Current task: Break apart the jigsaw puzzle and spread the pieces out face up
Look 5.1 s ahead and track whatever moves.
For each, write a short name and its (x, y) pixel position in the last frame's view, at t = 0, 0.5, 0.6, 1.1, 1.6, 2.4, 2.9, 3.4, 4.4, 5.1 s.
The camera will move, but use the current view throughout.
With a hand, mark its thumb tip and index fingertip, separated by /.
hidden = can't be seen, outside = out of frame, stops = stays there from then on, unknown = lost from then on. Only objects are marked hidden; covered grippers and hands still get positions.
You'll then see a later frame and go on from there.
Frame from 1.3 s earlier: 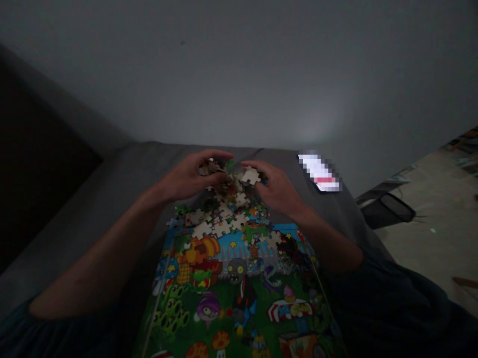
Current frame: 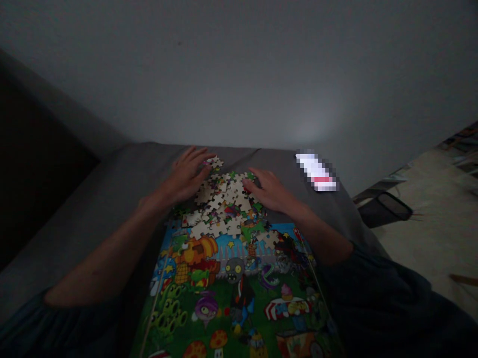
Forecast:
pile of jigsaw puzzle pieces: (224, 202) (225, 201) (229, 201) (231, 198) (221, 201) (228, 199) (229, 186) (229, 197) stops
left hand: (210, 166)/(215, 157) (225, 188)/(226, 173) (226, 215)/(227, 173) (220, 198)/(232, 172) unknown
right hand: (242, 181)/(245, 170) (236, 198)/(233, 179) (241, 191)/(235, 179) (242, 204)/(243, 177) (234, 206)/(233, 175) (232, 207)/(227, 184) (239, 186)/(230, 176) (243, 176)/(235, 172) (252, 178)/(240, 165) (238, 196)/(228, 175)

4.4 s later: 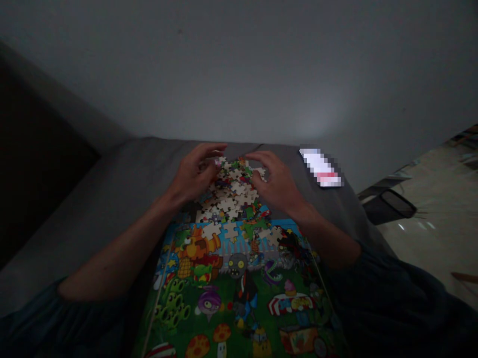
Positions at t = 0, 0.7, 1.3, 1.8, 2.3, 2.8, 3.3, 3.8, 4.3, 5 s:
left hand: (215, 162)/(226, 148) (216, 165)/(229, 162) (219, 236)/(235, 173) (231, 231)/(240, 168) (234, 224)/(241, 172) (230, 208)/(231, 163) (231, 206)/(229, 162) (194, 251)/(200, 182) (189, 217)/(189, 186) (224, 253)/(232, 208)
right hand: (255, 173)/(243, 160) (241, 192)/(231, 170) (244, 211)/(230, 183) (238, 211)/(229, 179) (251, 219)/(236, 176) (267, 248)/(237, 182) (265, 250)/(234, 187) (257, 224)/(240, 173) (256, 199)/(244, 169) (272, 241)/(244, 177)

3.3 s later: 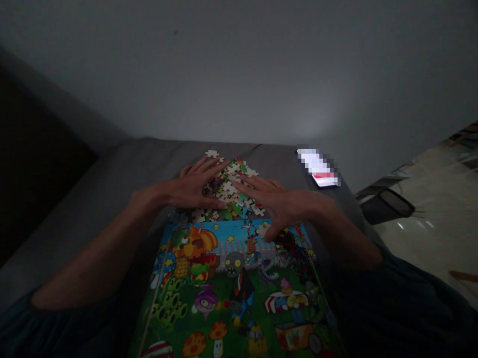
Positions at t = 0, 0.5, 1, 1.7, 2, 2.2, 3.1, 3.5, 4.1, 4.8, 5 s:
pile of jigsaw puzzle pieces: (229, 191) (222, 192) (221, 191) (227, 188) (227, 188) (227, 188) (227, 185) (226, 182) (224, 183) (221, 186) (228, 188)
left hand: (227, 206)/(226, 163) (190, 250)/(197, 182) (186, 217)/(186, 187) (220, 252)/(228, 208) (219, 240)/(227, 219) (219, 238)/(224, 221) (198, 201)/(201, 197) (214, 193)/(217, 182) (223, 193)/(224, 182) (214, 189)/(215, 173) (219, 186)/(220, 171)
right hand: (261, 249)/(231, 187) (254, 223)/(237, 173) (252, 199)/(241, 169) (269, 241)/(241, 178) (262, 229)/(241, 175) (264, 229)/(242, 175) (253, 177)/(249, 163) (242, 180)/(240, 162) (233, 188)/(231, 169) (236, 184)/(231, 168) (243, 184)/(243, 169)

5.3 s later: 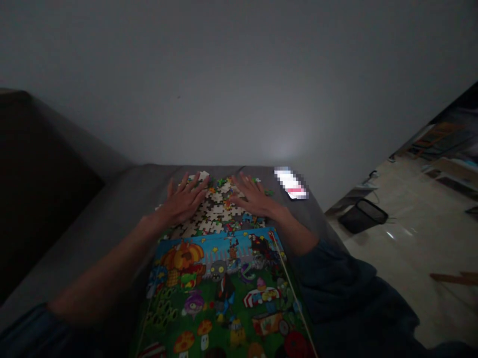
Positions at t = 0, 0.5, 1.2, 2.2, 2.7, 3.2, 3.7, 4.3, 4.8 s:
dark multicolored jigsaw piece: hidden hidden hidden hidden hidden (263, 210) (262, 209) (266, 209) (274, 207)
left hand: (204, 192)/(207, 180) (181, 228)/(195, 209) (183, 234)/(200, 223) (184, 237)/(200, 229) (185, 238)/(200, 230) (185, 239)/(200, 230) (185, 241)/(201, 233) stops
right hand: (230, 201)/(233, 180) (264, 197)/(257, 189) (264, 194)/(263, 187) (266, 202)/(263, 203) (271, 200)/(271, 189) (273, 198)/(269, 193) (264, 219)/(260, 210) (264, 216)/(263, 211) (272, 213)/(270, 210)

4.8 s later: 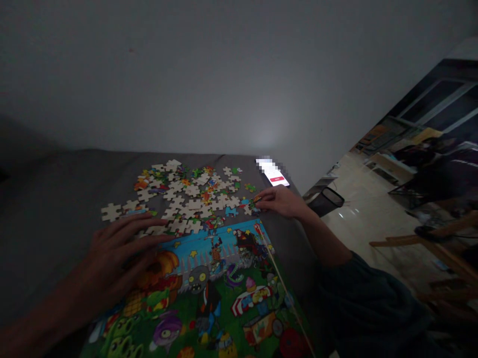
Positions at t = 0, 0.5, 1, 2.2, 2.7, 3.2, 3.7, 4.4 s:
dark multicolored jigsaw piece: (257, 199) (259, 197) (268, 213) hidden hidden hidden hidden hidden
right hand: (255, 206)/(253, 203) (259, 201)/(255, 197) (255, 205)/(253, 196) (239, 198)/(242, 198) (238, 200)/(239, 197) (230, 203)/(231, 199) (251, 186)/(252, 191) (242, 178)/(243, 171)

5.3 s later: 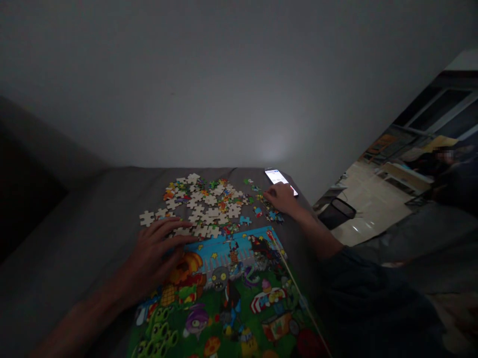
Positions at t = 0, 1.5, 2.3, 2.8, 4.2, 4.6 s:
jigsaw piece with cream back: hidden hidden (235, 214) (255, 216) hidden hidden
right hand: (263, 189)/(265, 189) (262, 211)/(271, 215) (242, 208)/(241, 208) (250, 216)/(259, 217) (233, 197)/(233, 195) (243, 187)/(243, 188)

